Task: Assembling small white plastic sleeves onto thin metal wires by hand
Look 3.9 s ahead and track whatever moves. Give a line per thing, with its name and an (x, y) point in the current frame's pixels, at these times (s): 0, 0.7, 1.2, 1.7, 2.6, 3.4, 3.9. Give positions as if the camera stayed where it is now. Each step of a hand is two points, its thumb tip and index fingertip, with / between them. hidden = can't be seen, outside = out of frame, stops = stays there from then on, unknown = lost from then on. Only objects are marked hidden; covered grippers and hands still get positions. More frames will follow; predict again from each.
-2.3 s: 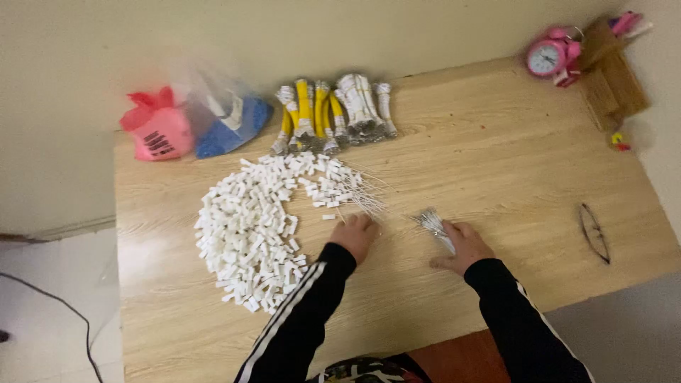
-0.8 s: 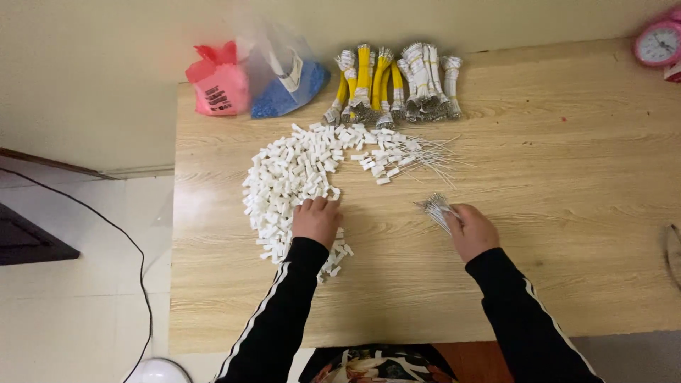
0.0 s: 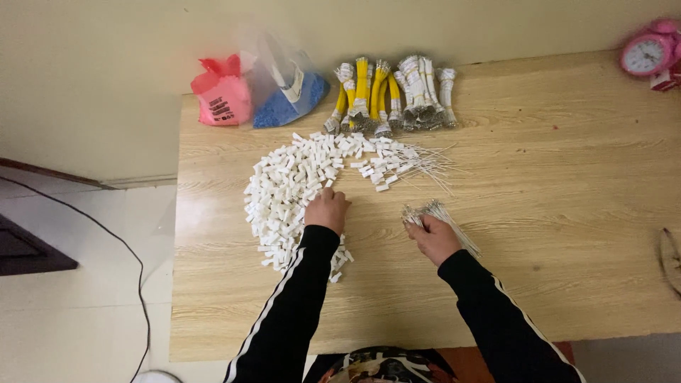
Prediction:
small bunch of thin white wires: (417, 221) (405, 222) (405, 218) (391, 223) (385, 222) (388, 210) (378, 217)
small white plastic sleeve: hidden hidden hidden (361, 235) (361, 234) (359, 210) (360, 217)
right hand: (410, 226)/(413, 234) (399, 226)/(404, 237) (396, 222)/(399, 227) (377, 231)/(385, 234) (372, 227)/(375, 226) (375, 216)/(380, 211) (374, 221)/(374, 215)

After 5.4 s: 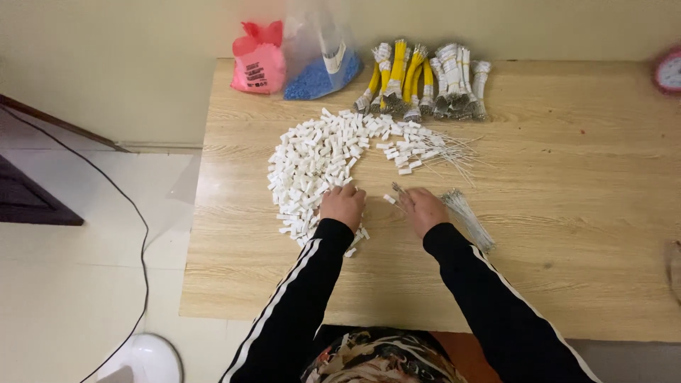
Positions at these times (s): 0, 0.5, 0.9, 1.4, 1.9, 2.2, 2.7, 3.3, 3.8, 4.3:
small bunch of thin white wires: (404, 198) (420, 175) (412, 182) (416, 189) (414, 160) (414, 155) (419, 180) (408, 167) (425, 185) (410, 165)
small white plastic sleeve: hidden hidden hidden hidden hidden hidden hidden (383, 179) (384, 193) (379, 163)
left hand: (362, 203)/(361, 197) (364, 195)/(361, 195) (362, 196)/(360, 198) (374, 201)/(377, 196) (383, 156)/(392, 154) (389, 156)/(393, 155) (399, 183)/(401, 187) (385, 170)/(384, 182) (379, 185)/(384, 183) (373, 155)/(374, 160)
right hand: (403, 195)/(405, 197) (418, 179)/(413, 188) (409, 186)/(408, 198) (410, 195)/(418, 211) (403, 166)/(407, 172) (403, 165)/(418, 174) (407, 189)/(412, 191) (398, 168)/(410, 184) (409, 184)/(422, 192) (397, 169)/(404, 161)

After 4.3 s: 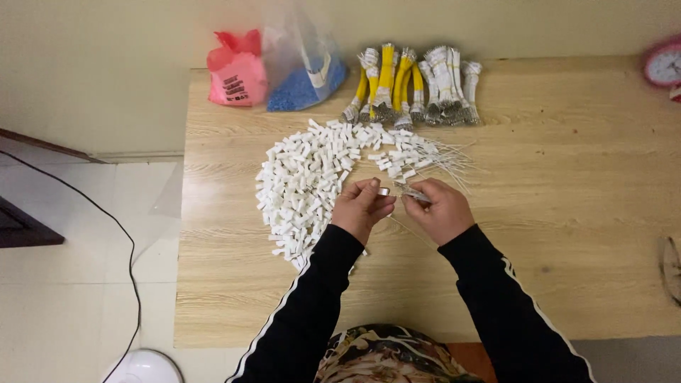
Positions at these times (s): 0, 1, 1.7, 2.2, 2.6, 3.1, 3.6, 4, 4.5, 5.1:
small bunch of thin white wires: (416, 194) (427, 197) (416, 205) (409, 203) (433, 189) (420, 199) stops
small white plastic sleeve: (383, 191) (402, 195) (401, 203) (396, 201) (403, 198) stops
left hand: (377, 181)/(378, 184) (394, 185)/(393, 190) (394, 195)/(393, 199) (355, 205)/(356, 198) (362, 207)/(362, 201) (359, 213)/(358, 212) (397, 204)/(400, 199) (396, 201)/(399, 198) (389, 195)/(393, 187) (385, 188)/(388, 195)
right hand: (402, 199)/(409, 189) (417, 201)/(423, 197) (410, 208)/(413, 203) (407, 209)/(410, 204) (431, 194)/(434, 196) (413, 202)/(416, 217) (415, 206)/(415, 207) (408, 199)/(410, 209) (412, 205)/(417, 211) (410, 207)/(414, 205)

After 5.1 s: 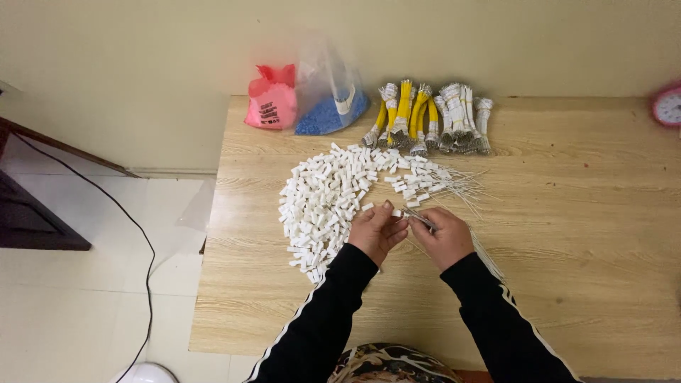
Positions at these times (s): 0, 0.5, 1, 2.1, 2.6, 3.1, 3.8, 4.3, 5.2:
left hand: (389, 203)/(392, 211) (395, 204)/(394, 216) (398, 212)/(396, 225) (367, 220)/(367, 216) (401, 223)/(402, 215) (398, 222)/(401, 218) (391, 223)/(394, 215) (388, 217)/(397, 219) (391, 222)/(396, 211)

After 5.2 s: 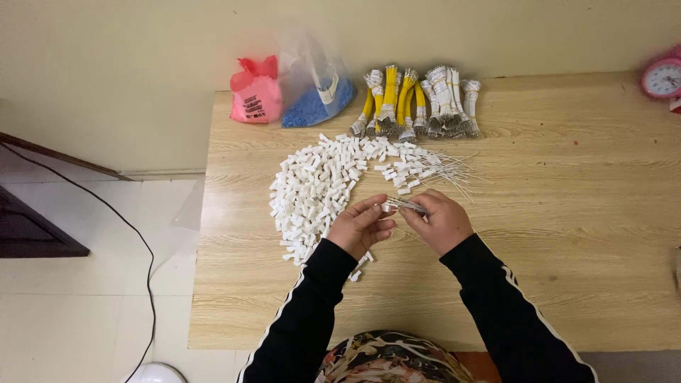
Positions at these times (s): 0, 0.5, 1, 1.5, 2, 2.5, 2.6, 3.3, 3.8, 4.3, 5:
small bunch of thin white wires: (410, 206) (406, 206) (407, 205) (409, 204) (436, 212) (423, 217) (423, 216) (415, 220) (417, 217) stops
small white plastic sleeve: (385, 206) (387, 206) (391, 206) (394, 203) (399, 200) (399, 200) (399, 200) hidden hidden hidden hidden
left hand: (380, 209)/(384, 198) (383, 208)/(386, 197) (387, 207)/(388, 199) (385, 207)/(384, 199) (377, 224)/(377, 210) (369, 235)/(363, 225) (369, 230)/(363, 218) (394, 222)/(395, 218) (393, 225)/(394, 227) (389, 223)/(393, 224) (379, 207)/(389, 213)
right hand: (403, 209)/(407, 207) (401, 210)/(406, 207) (402, 210)/(407, 208) (404, 209)/(413, 213) (435, 215)/(434, 225) (423, 225)/(421, 229) (422, 225)/(421, 230) (408, 224)/(409, 221) (410, 223)/(410, 232) (410, 219)/(409, 229) (411, 218)/(411, 219)

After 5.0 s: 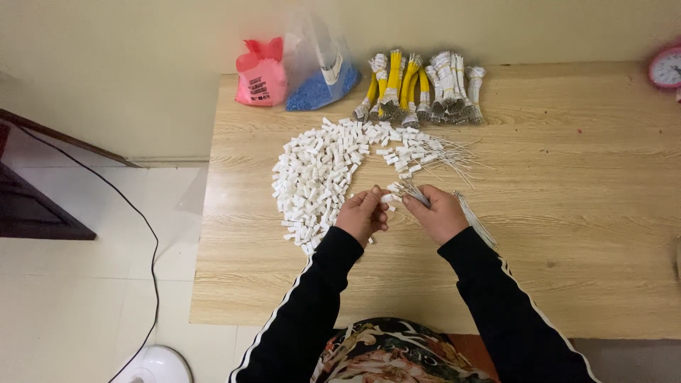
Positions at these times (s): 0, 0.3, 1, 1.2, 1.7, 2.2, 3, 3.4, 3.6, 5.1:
small bunch of thin white wires: (416, 194) (411, 196) (407, 195) (405, 196) (405, 193) (402, 192) (402, 192) (407, 191) (409, 190) (398, 195)
left hand: (379, 188)/(388, 194) (377, 183)/(387, 194) (375, 181)/(383, 194) (380, 182)/(384, 195) (373, 177)/(380, 188) (377, 176)/(382, 188) (377, 176)/(379, 189) (373, 176)/(378, 188) (370, 177)/(375, 188) (377, 177)/(382, 189)

